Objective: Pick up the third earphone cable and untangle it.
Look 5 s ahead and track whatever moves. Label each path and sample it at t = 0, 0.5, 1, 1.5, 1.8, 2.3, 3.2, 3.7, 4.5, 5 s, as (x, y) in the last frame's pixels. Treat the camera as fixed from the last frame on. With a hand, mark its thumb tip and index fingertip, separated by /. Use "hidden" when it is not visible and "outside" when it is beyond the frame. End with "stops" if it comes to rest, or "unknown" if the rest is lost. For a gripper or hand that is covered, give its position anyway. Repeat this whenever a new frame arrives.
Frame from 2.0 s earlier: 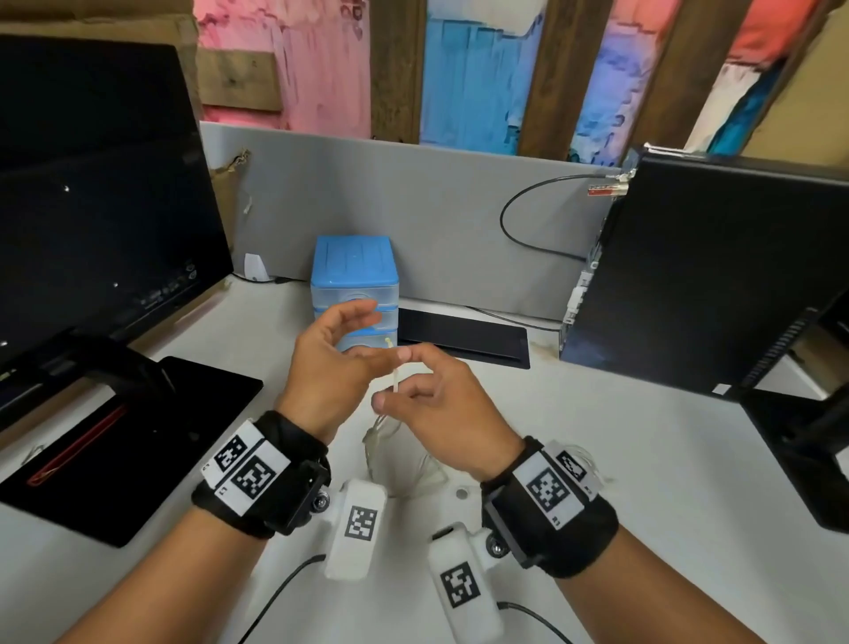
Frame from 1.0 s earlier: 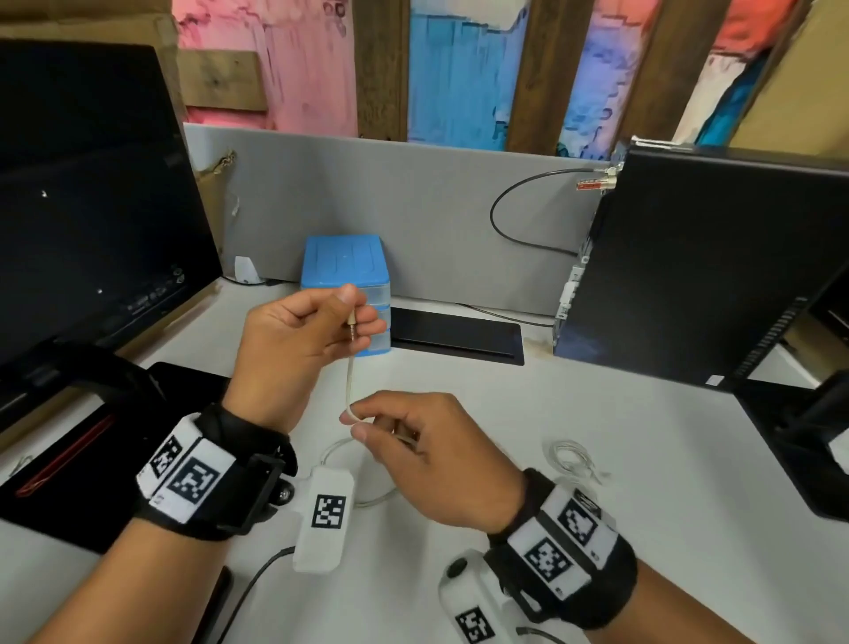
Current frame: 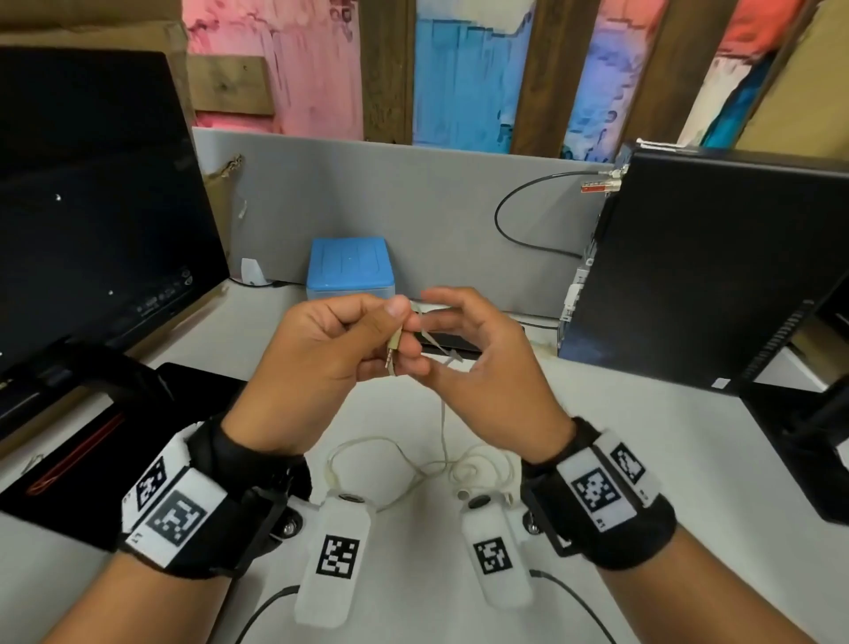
cream earphone cable: (435, 451) (405, 374) (446, 270) (488, 164) (513, 100) (431, 383) (439, 355) (451, 382) (413, 374) (426, 400)
left hand: (396, 306)/(423, 328) outside unknown
right hand: (400, 359)/(418, 303) (389, 309)/(393, 328) unknown

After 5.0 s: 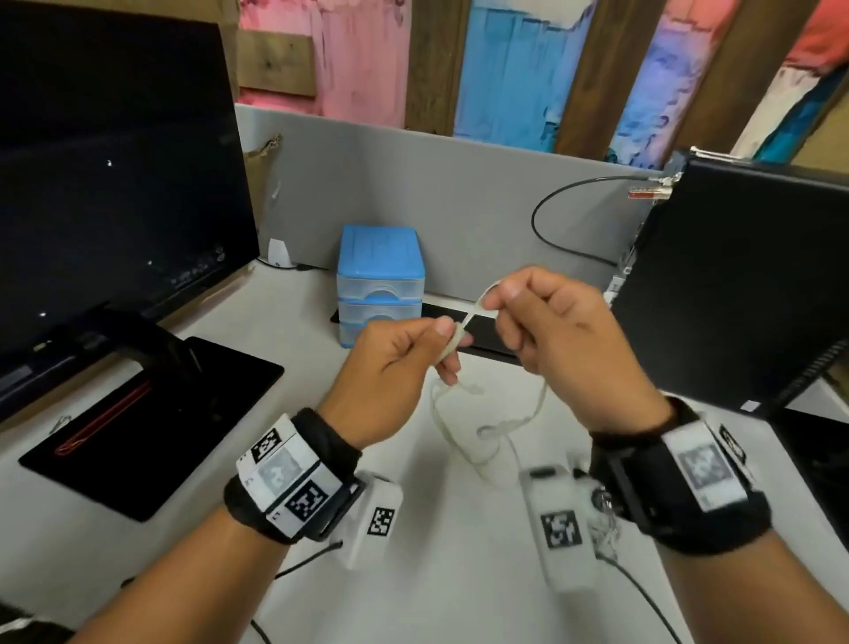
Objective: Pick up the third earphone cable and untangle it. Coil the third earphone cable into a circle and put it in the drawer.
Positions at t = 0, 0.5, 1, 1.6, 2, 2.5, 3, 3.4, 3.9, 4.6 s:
cream earphone cable: (464, 398) (410, 312) (444, 347) (385, 277) (377, 274) (399, 327) (442, 387) (423, 319) (432, 313) (423, 319)
left hand: (443, 320)/(469, 350) (405, 287)/(431, 308) (361, 290)/(362, 326) (235, 206)/(407, 251) (282, 204)/(397, 242) (400, 236)/(401, 313) (479, 325)/(469, 400) (419, 282)/(459, 314) (423, 307)/(439, 343) (409, 287)/(450, 292)
right hand: (508, 287)/(489, 308) (412, 387)/(397, 398) (481, 358)/(472, 372) (439, 362)/(423, 382) (422, 379)/(401, 399) (445, 344)/(428, 358) (525, 275)/(501, 286) (490, 334)/(474, 346) (442, 404)/(426, 429) (421, 446)/(388, 444)

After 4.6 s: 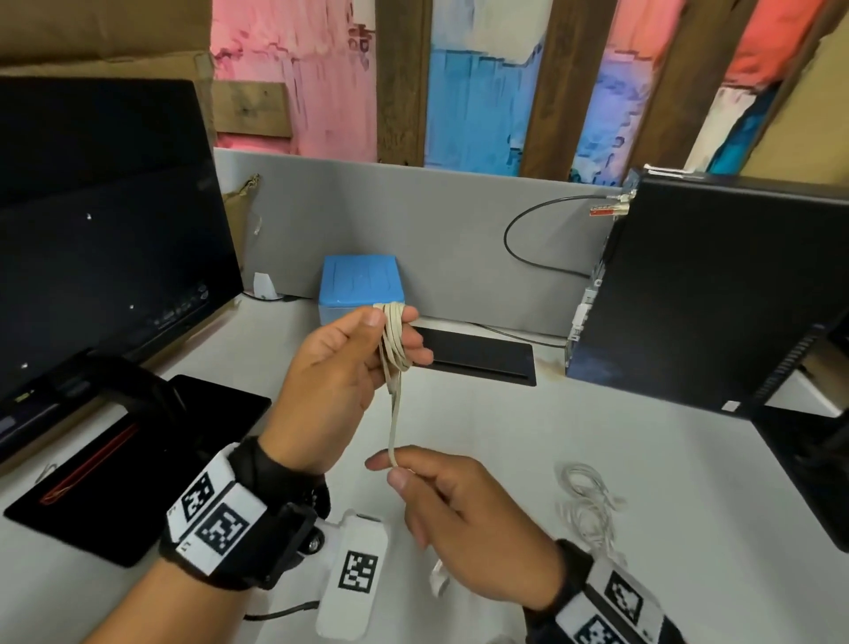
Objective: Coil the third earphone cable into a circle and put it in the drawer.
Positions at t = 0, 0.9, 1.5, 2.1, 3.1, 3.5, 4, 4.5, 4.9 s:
cream earphone cable: (393, 345) (425, 360) (387, 344) (346, 312) (392, 363) (371, 351) (392, 367) (390, 350) (421, 305)
left hand: (376, 316)/(417, 318) (417, 319)/(437, 369) (358, 300)/(363, 349) (297, 258)/(320, 294) (375, 317)/(394, 361) (344, 290)/(361, 356) (367, 309)/(388, 376) (343, 303)/(401, 319) (425, 371)/(436, 344)
right hand: (398, 470)/(367, 469) (462, 348)/(452, 349) (394, 375)/(395, 374) (374, 397)/(356, 386) (376, 366)/(352, 319) (365, 346)/(362, 360) (387, 366)/(388, 383) (386, 336)/(395, 354) (422, 290)/(421, 304)

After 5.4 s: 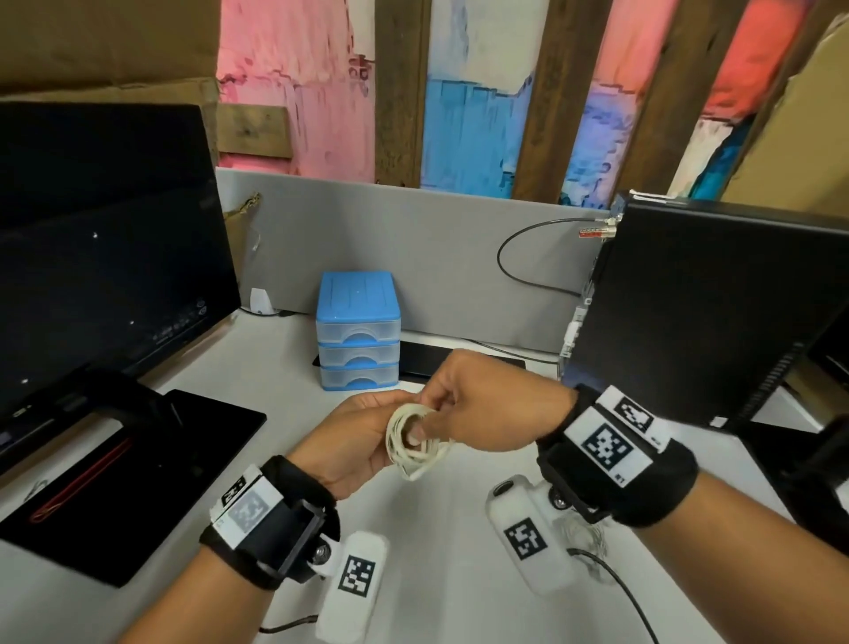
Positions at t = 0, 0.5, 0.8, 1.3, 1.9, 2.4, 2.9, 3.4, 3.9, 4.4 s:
cream earphone cable: (414, 441) (417, 413) (413, 411) (416, 410) (404, 398) (384, 385) (393, 401) (394, 400) (386, 390) (386, 383)
left hand: (424, 404)/(443, 409) (432, 433)/(436, 378) (413, 415)/(430, 385) (409, 410)/(428, 400) (413, 399)/(409, 382) (400, 414)/(416, 387) (393, 400)/(405, 377) (397, 400)/(409, 379) (391, 388)/(409, 368) (393, 384)/(403, 376)
right hand: (409, 430)/(427, 443) (428, 417)/(450, 425) (415, 410)/(441, 421) (421, 408)/(436, 427) (417, 384)/(426, 405) (393, 374)/(397, 391) (399, 398)/(408, 419) (399, 397)/(401, 413) (389, 382)/(396, 401) (404, 372)/(410, 396)

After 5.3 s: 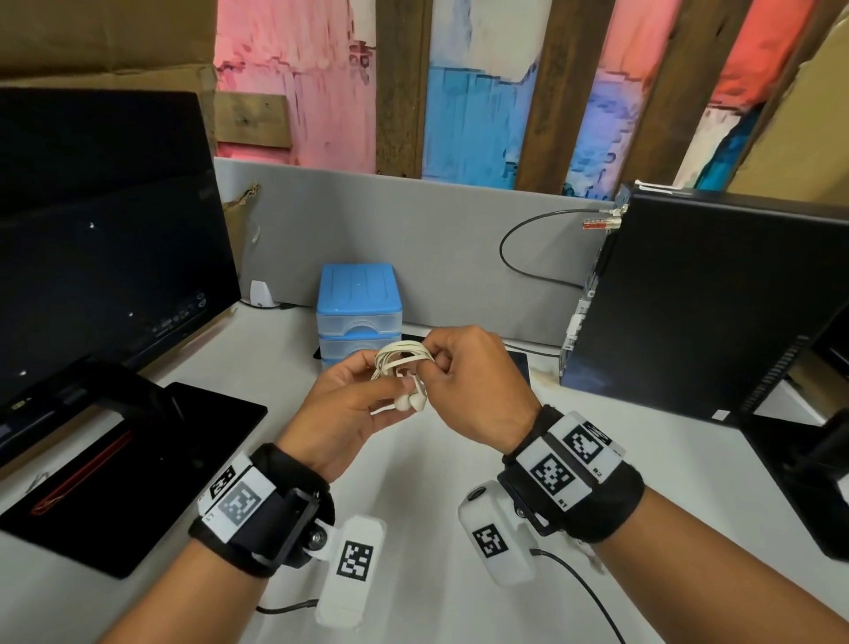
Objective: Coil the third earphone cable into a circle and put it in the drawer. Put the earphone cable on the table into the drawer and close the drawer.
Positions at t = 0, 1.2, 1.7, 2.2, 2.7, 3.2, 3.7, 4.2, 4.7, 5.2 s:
cream earphone cable: (403, 368) (434, 372) (434, 409) (427, 384) (439, 374) (365, 325) (352, 348) (362, 331) hidden hidden
translucent plastic drawer: (359, 324) (359, 324) (359, 324) (359, 324) (358, 322) (342, 352) (342, 363) (358, 350) (356, 326) (356, 326)
translucent plastic drawer: (353, 347) (353, 347) (353, 347) (353, 347) (353, 347) hidden hidden hidden (359, 342) (367, 362)
left hand: (410, 384)/(410, 360) (425, 387)/(407, 347) (425, 388)/(429, 379) (411, 369)/(412, 370) (358, 305)/(369, 321) (363, 345)/(377, 361) (374, 364)/(386, 371) (371, 349)/(380, 356) (354, 316)/(370, 339) (377, 354)/(379, 359)
right hand: (421, 357)/(423, 376) (442, 364)/(457, 381) (424, 409)/(434, 403) (429, 381)/(452, 370) (435, 374)/(459, 359) (364, 322)/(379, 306) (365, 327)/(371, 326) (379, 301)/(375, 308) (560, 380)/(559, 389) (583, 477)/(576, 472)

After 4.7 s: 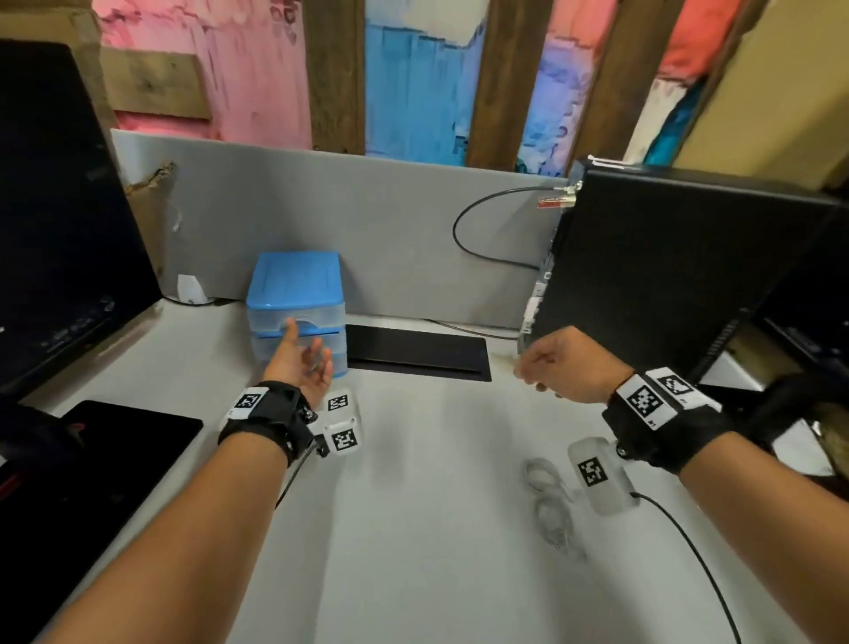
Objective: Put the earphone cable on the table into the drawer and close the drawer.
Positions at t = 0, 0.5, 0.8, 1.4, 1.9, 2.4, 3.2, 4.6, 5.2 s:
small white coiled earphones: (543, 477) (539, 477) (519, 439) (289, 365) (302, 350) hidden hidden hidden hidden
white coiled earphones: (556, 524) (556, 524) (556, 524) (556, 524) (556, 524) (556, 524) (561, 532) (448, 385) (320, 400)
translucent plastic drawer: (300, 344) (312, 366) (298, 382) (274, 388) (298, 365) (311, 348) stops
translucent plastic drawer: (332, 365) (332, 365) (332, 365) (332, 365) (332, 365) (332, 365) (346, 375) (308, 371) (277, 390)
left hand: (296, 312)/(317, 336) (324, 353)/(329, 357) (321, 375)/(330, 381) (320, 391)/(333, 396) (315, 367)/(325, 372) (324, 339)/(337, 354) (313, 348)/(329, 354) (306, 348)/(325, 363) (327, 411)/(349, 418)
right hand: (520, 368)/(520, 377) (546, 463)/(539, 458) (529, 416)/(530, 426) (304, 354)/(315, 347) (442, 359)/(448, 352) (556, 481)/(576, 502) (565, 511)/(561, 507) (452, 386)/(465, 379) (337, 402)/(335, 399)

